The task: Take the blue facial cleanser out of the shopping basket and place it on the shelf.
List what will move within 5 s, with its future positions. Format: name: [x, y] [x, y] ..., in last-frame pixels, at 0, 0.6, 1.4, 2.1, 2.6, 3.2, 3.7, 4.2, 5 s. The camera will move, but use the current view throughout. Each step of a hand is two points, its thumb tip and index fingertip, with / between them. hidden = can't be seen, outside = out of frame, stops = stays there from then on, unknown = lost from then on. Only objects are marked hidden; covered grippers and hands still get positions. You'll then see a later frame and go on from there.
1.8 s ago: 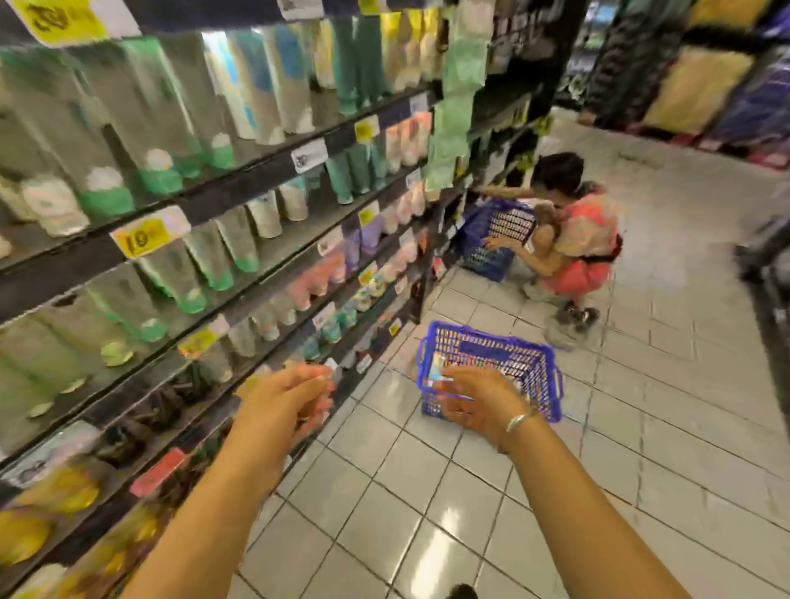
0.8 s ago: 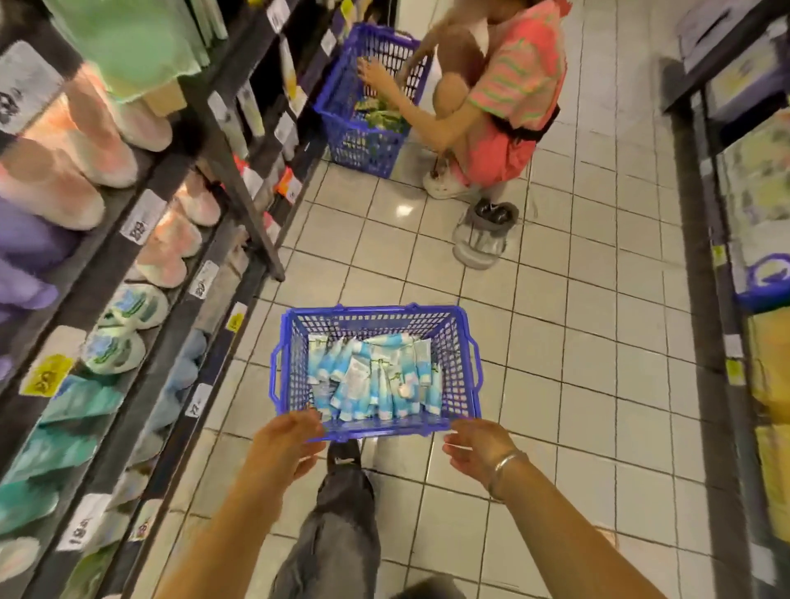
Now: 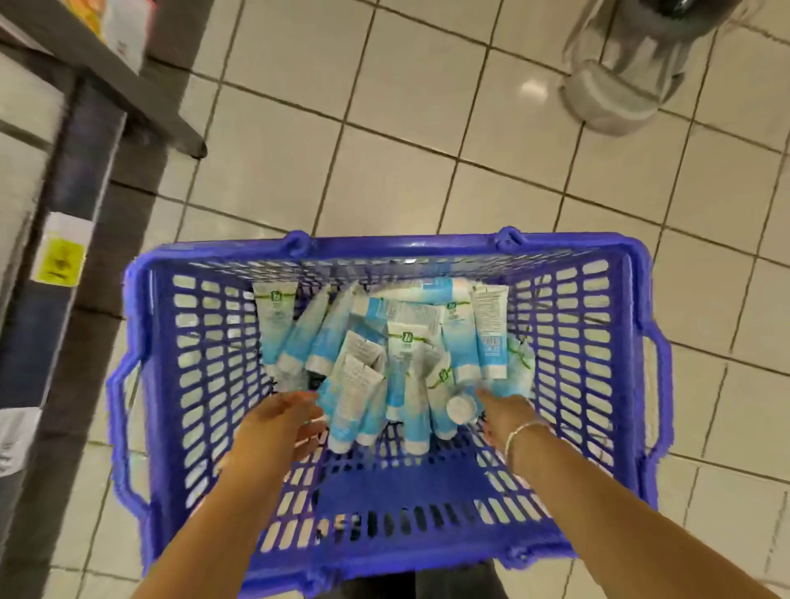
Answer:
blue and white facial cleanser tube: [467, 398] [463, 407] [476, 376] [450, 359] hidden hidden hidden hidden hidden
blue and white facial cleanser tube: [353, 404] [353, 404] [360, 392] [336, 385] hidden hidden hidden hidden hidden
left hand: [309, 404]/[314, 399] [303, 354]/[287, 347] [365, 413]/[336, 393] [337, 402]/[343, 381] unknown
right hand: [472, 385]/[474, 404] [450, 401]/[453, 404] [457, 379]/[444, 374] [434, 349]/[424, 348] unknown

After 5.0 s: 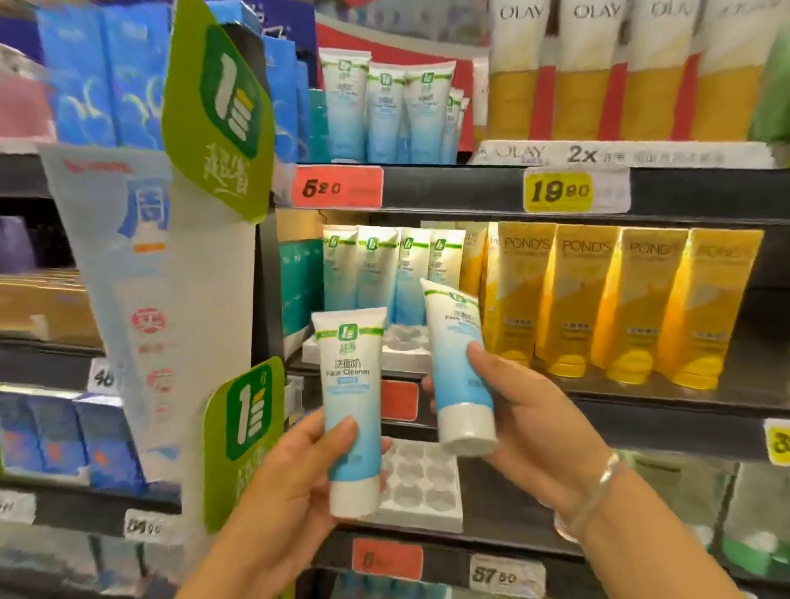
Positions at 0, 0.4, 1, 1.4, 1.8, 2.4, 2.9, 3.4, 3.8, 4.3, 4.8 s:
blue and white facial cleanser tube: [458, 364] [393, 272] [386, 263] [391, 267] [357, 248] [357, 248] [357, 248] [357, 248] [357, 248] hidden hidden
blue and white facial cleanser tube: [352, 410] [316, 364] [310, 362] [315, 347] [334, 323] [435, 251] [440, 258] [431, 267] [361, 233] hidden hidden
left hand: [378, 444]/[381, 417] [337, 389]/[355, 360] [325, 378]/[338, 349] [332, 367]/[340, 336] [343, 336]/[348, 313] [435, 281]/[431, 257] [417, 280]/[427, 258] [404, 286]/[414, 278] [406, 338]/[407, 325] outside outside
right hand: [466, 352]/[428, 356] [410, 271]/[428, 267] [394, 275]/[417, 254] [392, 285]/[415, 262] [401, 255]/[405, 261] [426, 258]/[450, 241] [434, 263]/[471, 244] [420, 267]/[442, 270] [450, 304]/[440, 313] outside unknown

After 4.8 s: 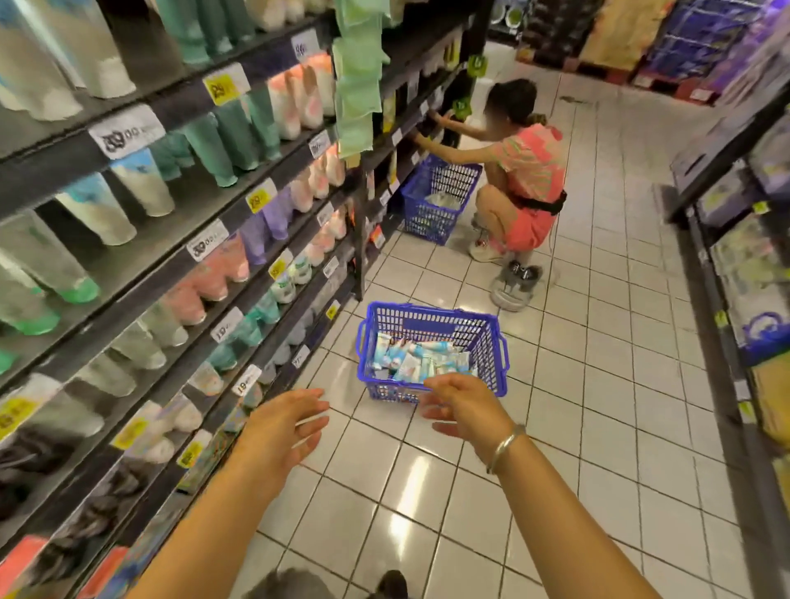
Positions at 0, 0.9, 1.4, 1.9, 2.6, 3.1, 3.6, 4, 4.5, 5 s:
blue and white facial cleanser tube: hidden [459, 398] [459, 398] [452, 405] [468, 390] [462, 320] [439, 224] [399, 184] [338, 190] [107, 408]
blue and white facial cleanser tube: hidden [446, 390] [446, 390] [441, 394] [434, 380] [418, 307] [389, 227] [347, 211] [266, 303] hidden
left hand: [321, 402]/[325, 395] [422, 293]/[423, 291] [429, 359]/[431, 352] [447, 400]/[438, 401] [441, 380]/[440, 377] [413, 300]/[428, 300] [391, 207]/[401, 216] [369, 201]/[360, 198] [305, 289]/[269, 286] unknown
right hand: [427, 382]/[425, 388] [483, 311]/[480, 309] [463, 365]/[463, 362] [447, 398]/[449, 393] [461, 372]/[462, 379] [456, 302]/[454, 306] [437, 200]/[428, 212] [404, 168]/[391, 181] [343, 178]/[318, 201] [80, 416]/[37, 447]

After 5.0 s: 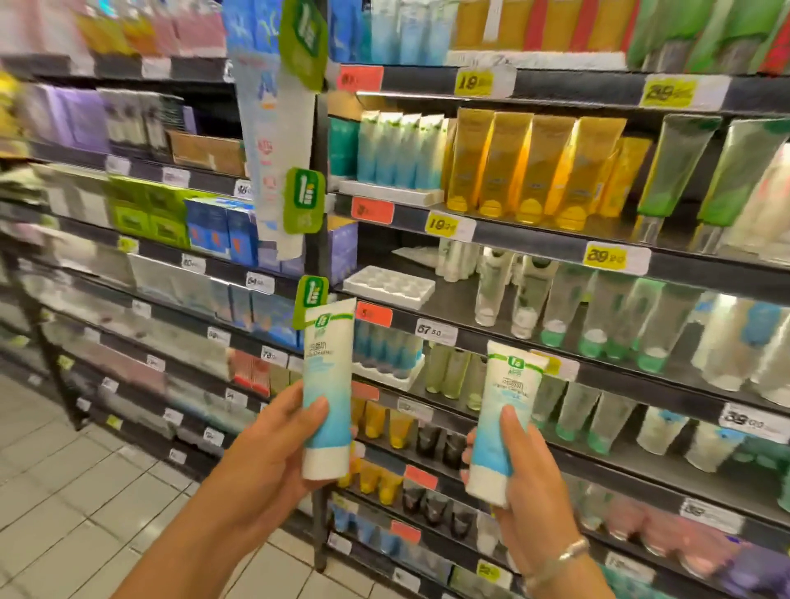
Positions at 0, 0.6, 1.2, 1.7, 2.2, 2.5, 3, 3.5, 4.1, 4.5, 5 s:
blue and white facial cleanser tube: [504, 422] [401, 237] [371, 139] [341, 121] [328, 125] stops
blue and white facial cleanser tube: [328, 389] [253, 240] [229, 187] [197, 171] [196, 141] [278, 171] [346, 143] [364, 127] [363, 126] [352, 125] [352, 125]
left hand: [327, 411]/[345, 382] [258, 259]/[272, 239] [236, 203]/[244, 187] [203, 186]/[212, 171] [195, 156]/[217, 147] [276, 175]/[285, 168] [347, 155]/[340, 145] [355, 148]/[355, 127] [345, 148]/[347, 132] [336, 148]/[343, 136] [333, 235]/[335, 228]
right hand: [499, 413]/[478, 409] [397, 230]/[389, 233] [361, 136]/[368, 143] [330, 128]/[343, 126] [320, 139]/[347, 134] [342, 146]/[347, 148] [342, 133]/[342, 127] [356, 120]/[368, 111] [351, 117]/[374, 111] [350, 120]/[362, 124] [386, 230]/[379, 233]

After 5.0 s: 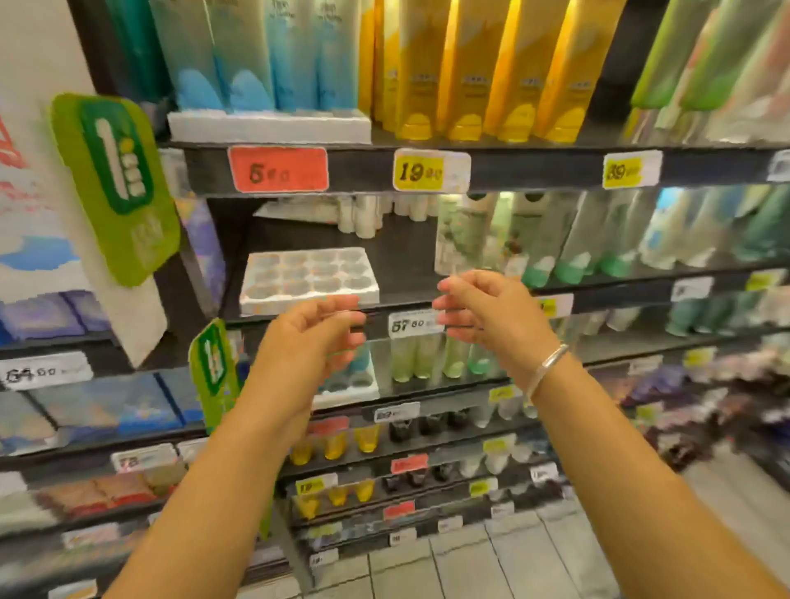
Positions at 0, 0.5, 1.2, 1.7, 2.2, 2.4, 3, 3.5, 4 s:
left hand: [355, 312]/[364, 302] [525, 574]/[539, 574] outside outside outside outside outside outside outside
right hand: [442, 283]/[440, 292] outside outside outside outside outside outside outside outside

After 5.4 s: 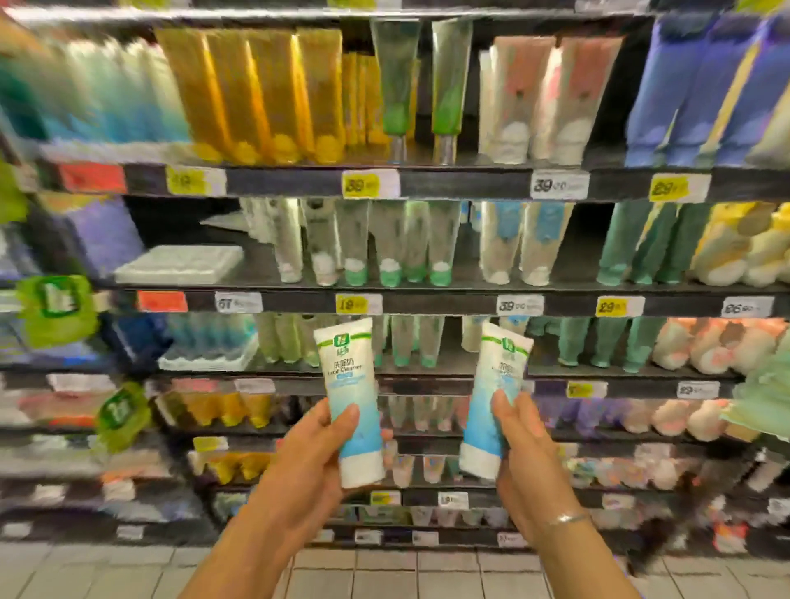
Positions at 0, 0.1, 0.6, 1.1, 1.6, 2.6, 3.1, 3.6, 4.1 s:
blue and white facial cleanser tube: [495, 400] [452, 389] outside outside outside outside outside stops
blue and white facial cleanser tube: [352, 401] [284, 407] outside outside outside outside outside outside outside
left hand: [360, 420]/[371, 404] [290, 423]/[309, 400] outside outside outside outside outside outside outside
right hand: [494, 396]/[485, 382] [450, 380]/[441, 369] outside outside outside outside outside outside outside

